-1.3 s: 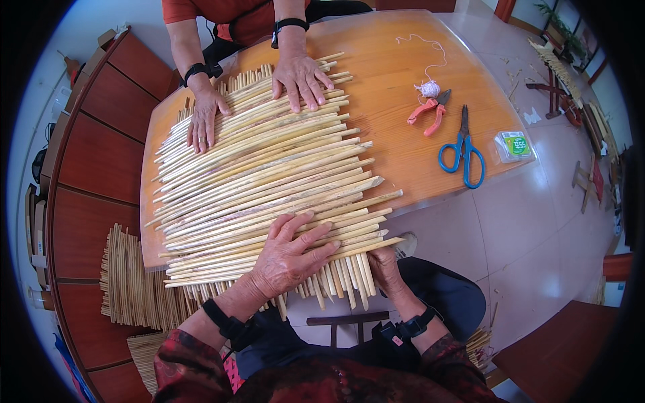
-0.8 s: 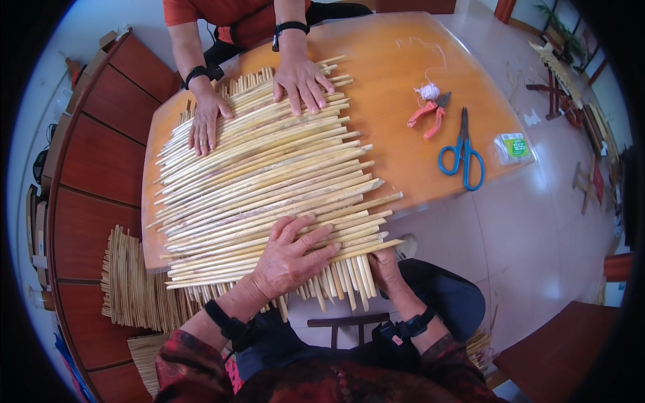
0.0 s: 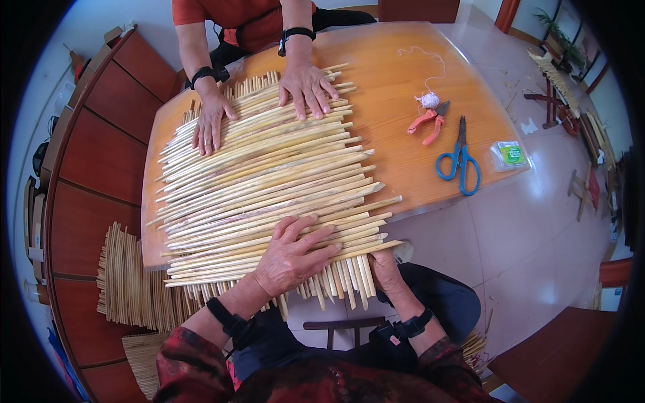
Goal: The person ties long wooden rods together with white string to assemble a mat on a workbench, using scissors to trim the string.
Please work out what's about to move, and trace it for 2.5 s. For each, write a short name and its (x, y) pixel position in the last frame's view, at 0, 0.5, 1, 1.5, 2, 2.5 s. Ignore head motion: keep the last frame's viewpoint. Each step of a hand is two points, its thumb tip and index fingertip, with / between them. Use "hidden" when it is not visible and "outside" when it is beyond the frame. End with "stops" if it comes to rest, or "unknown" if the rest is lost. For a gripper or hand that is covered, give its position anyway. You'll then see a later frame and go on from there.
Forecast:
white string: hidden hidden hidden (350, 218) (470, 158) (373, 215)
left hand: (321, 266)/(338, 247) (326, 263)/(340, 245) (332, 258)/(341, 243) (336, 262)/(344, 247) (336, 258)/(349, 242) (336, 254)/(348, 239)
right hand: (361, 247)/(354, 235) (364, 248)/(357, 238) (373, 243)/(377, 239) (365, 207)/(370, 212) unknown

